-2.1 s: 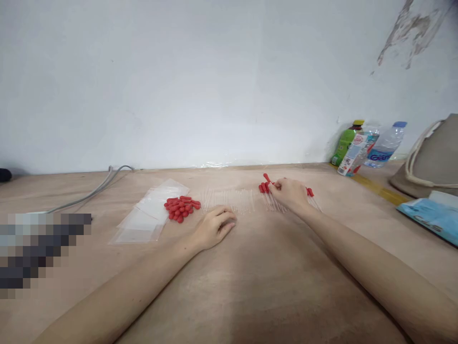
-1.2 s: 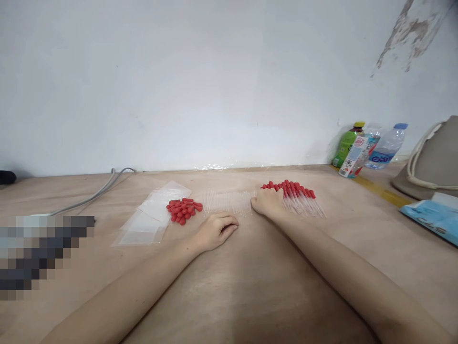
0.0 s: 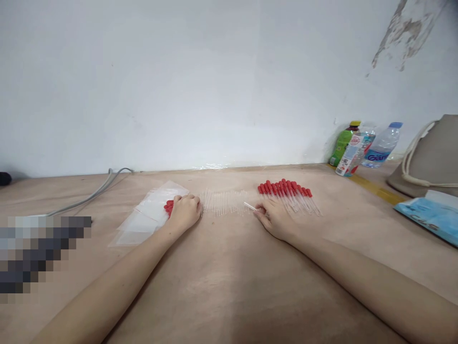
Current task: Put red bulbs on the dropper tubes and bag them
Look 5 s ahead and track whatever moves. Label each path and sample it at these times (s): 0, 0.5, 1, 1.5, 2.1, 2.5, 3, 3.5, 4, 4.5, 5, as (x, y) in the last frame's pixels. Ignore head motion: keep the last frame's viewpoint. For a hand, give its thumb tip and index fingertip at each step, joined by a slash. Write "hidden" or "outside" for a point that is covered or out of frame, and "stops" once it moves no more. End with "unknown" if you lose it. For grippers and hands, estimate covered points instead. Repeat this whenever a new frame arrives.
clear dropper tube: (252, 207) (249, 208) (245, 215) (242, 219) (242, 222) (241, 224) (240, 225) (280, 189) hidden hidden hidden
red rubber bulb: hidden (219, 213) (229, 217) (228, 216) (230, 222) (229, 224) (229, 223) (275, 180) hidden hidden hidden
left hand: (200, 203)/(198, 210) (222, 213)/(223, 212) (231, 219)/(235, 215) (230, 217)/(232, 218) (234, 225)/(236, 224) (235, 228)/(236, 225) (234, 227)/(235, 224) (230, 224)/(223, 230) (232, 224)/(222, 230) (213, 207)/(207, 205) (197, 202)/(191, 204)
right hand: (257, 212)/(256, 211) (256, 211)/(252, 209) (251, 218)/(246, 216) (249, 223)/(242, 223) (250, 222)/(246, 223) (246, 223)/(247, 227) (243, 224)/(246, 229) (278, 187)/(283, 197) (253, 199)/(259, 203) (250, 198)/(253, 202) (254, 203)/(257, 205)

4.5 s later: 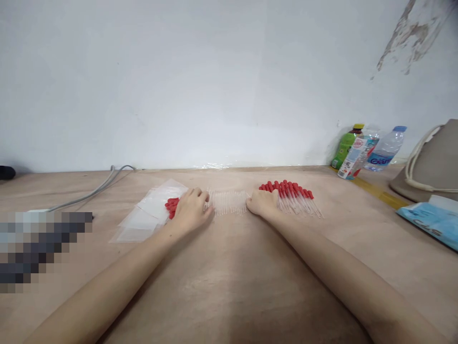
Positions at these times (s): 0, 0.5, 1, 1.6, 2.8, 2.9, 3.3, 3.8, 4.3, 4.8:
clear dropper tube: hidden (252, 204) (250, 218) (249, 217) (244, 225) (244, 226) (241, 226) (254, 217) (273, 191) hidden
red rubber bulb: hidden hidden (231, 226) (229, 220) (231, 225) (230, 226) (231, 226) (241, 213) (268, 182) hidden
left hand: (214, 206)/(208, 204) (198, 200)/(192, 202) (238, 230)/(236, 222) (233, 223)/(235, 223) (236, 229)/(237, 228) (237, 229)/(238, 229) (237, 230)/(241, 228) (233, 227)/(234, 208) (236, 229)/(242, 226) (236, 229)/(243, 225)
right hand: (251, 198)/(254, 203) (255, 203)/(258, 205) (256, 220)/(258, 219) (253, 220)/(248, 218) (249, 225)/(242, 226) (247, 225)/(244, 228) (243, 225)/(243, 231) (256, 217)/(253, 223) (271, 191)/(276, 200) (258, 197)/(263, 202)

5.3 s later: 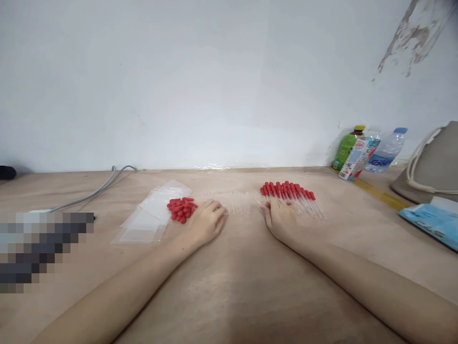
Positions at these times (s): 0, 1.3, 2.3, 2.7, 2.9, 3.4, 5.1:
clear dropper tube: (263, 205) (245, 216) (245, 220) (245, 222) (245, 223) (243, 224) hidden
left hand: (224, 215)/(226, 216) (233, 218)/(231, 218) (235, 221)/(236, 222) (237, 225)/(237, 226) (238, 225)/(238, 226) (237, 226)/(238, 226) (193, 217)/(193, 193)
right hand: (265, 206)/(268, 210) (253, 219)/(249, 218) (252, 220)/(245, 221) (252, 221)/(245, 221) (251, 222)/(245, 224) (246, 223)/(246, 229) (250, 199)/(254, 204)

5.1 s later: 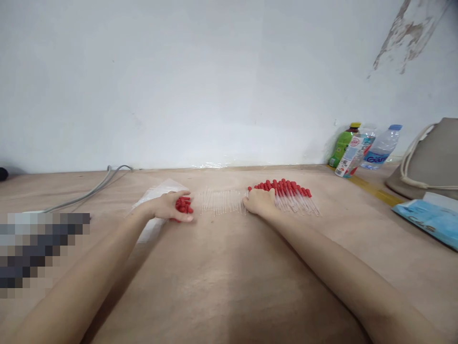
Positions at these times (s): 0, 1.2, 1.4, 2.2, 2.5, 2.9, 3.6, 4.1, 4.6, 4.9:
clear dropper tube: hidden (256, 196) (259, 199) (242, 217) (242, 218) (242, 222) (241, 223) (240, 225) (250, 215) (265, 185)
red rubber bulb: hidden hidden (191, 186) (228, 217) (227, 218) (229, 222) (226, 223) (226, 226) (235, 212) (261, 176)
pile of red bulbs: (183, 205) (193, 202) (193, 204) stops
left hand: (189, 216)/(190, 192) (202, 195)/(203, 200) (201, 187)/(203, 188) (233, 220)/(231, 223) (233, 221)/(231, 223) (233, 224)/(236, 226) (234, 226)/(233, 226) (234, 229)/(234, 229) (231, 224)/(233, 212) (231, 224)/(232, 220)
right hand: (247, 197)/(251, 202) (261, 203)/(263, 206) (262, 205)/(263, 206) (251, 221)/(248, 221) (251, 222)/(247, 223) (251, 222)/(246, 224) (248, 222)/(247, 227) (243, 223)/(245, 234) (253, 212)/(259, 220) (265, 185)/(269, 193)

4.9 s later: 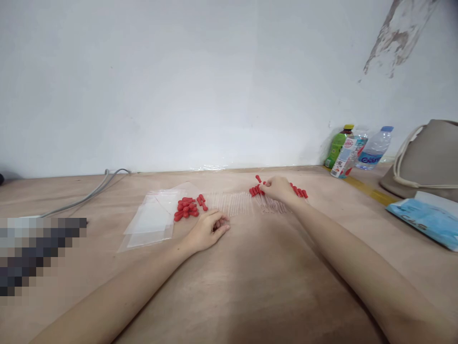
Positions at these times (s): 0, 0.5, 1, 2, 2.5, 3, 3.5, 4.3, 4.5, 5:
clear dropper tube: hidden hidden hidden (251, 212) (241, 219) (241, 224) (240, 223) (240, 223) stops
left hand: (228, 226)/(230, 222) (228, 226)/(230, 226) (223, 218)/(223, 217) (218, 226)/(228, 217) (229, 219)/(230, 221) (232, 225)/(233, 226) (232, 226)/(234, 228) (232, 229)/(233, 216) stops
right hand: (262, 186)/(266, 195) (254, 195)/(259, 197) (254, 199)/(255, 201) (255, 215)/(252, 215) (249, 223)/(243, 222) (247, 228)/(240, 226) (246, 225)/(239, 224) (249, 224)/(244, 225) (247, 225)/(245, 228) (242, 225)/(247, 234)

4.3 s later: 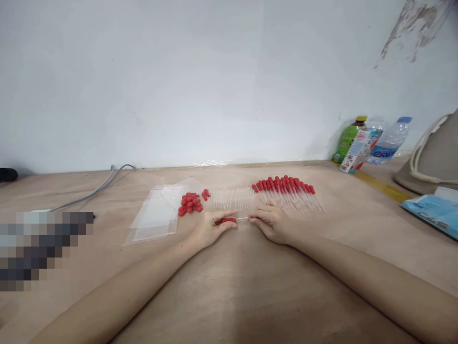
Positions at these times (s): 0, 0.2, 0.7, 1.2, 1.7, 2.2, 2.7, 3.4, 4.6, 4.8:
clear dropper tube: (245, 219) (245, 220) (243, 222) (244, 222) (271, 186) hidden hidden hidden hidden hidden
red rubber bulb: (230, 220) (230, 221) (228, 223) (230, 220) (265, 177) hidden hidden hidden hidden hidden
clear dropper tube: hidden hidden hidden hidden hidden hidden (251, 191) (254, 208) (243, 214) (242, 218)
left hand: (236, 224)/(237, 212) (237, 226)/(238, 214) (236, 226)/(240, 212) (235, 225)/(238, 207) (235, 225)/(242, 217) (235, 225)/(244, 218) (232, 219)/(238, 213) (209, 192)/(207, 190) (231, 219)/(228, 211) (233, 221)/(232, 218)
right hand: (253, 219)/(248, 220) (252, 221)/(249, 223) (247, 220)/(251, 229) (250, 222)/(255, 231) (271, 188)/(275, 196) (256, 193)/(260, 195) (255, 194)/(257, 195) (262, 214)/(256, 209) (249, 220)/(243, 217) (249, 222)/(242, 219)

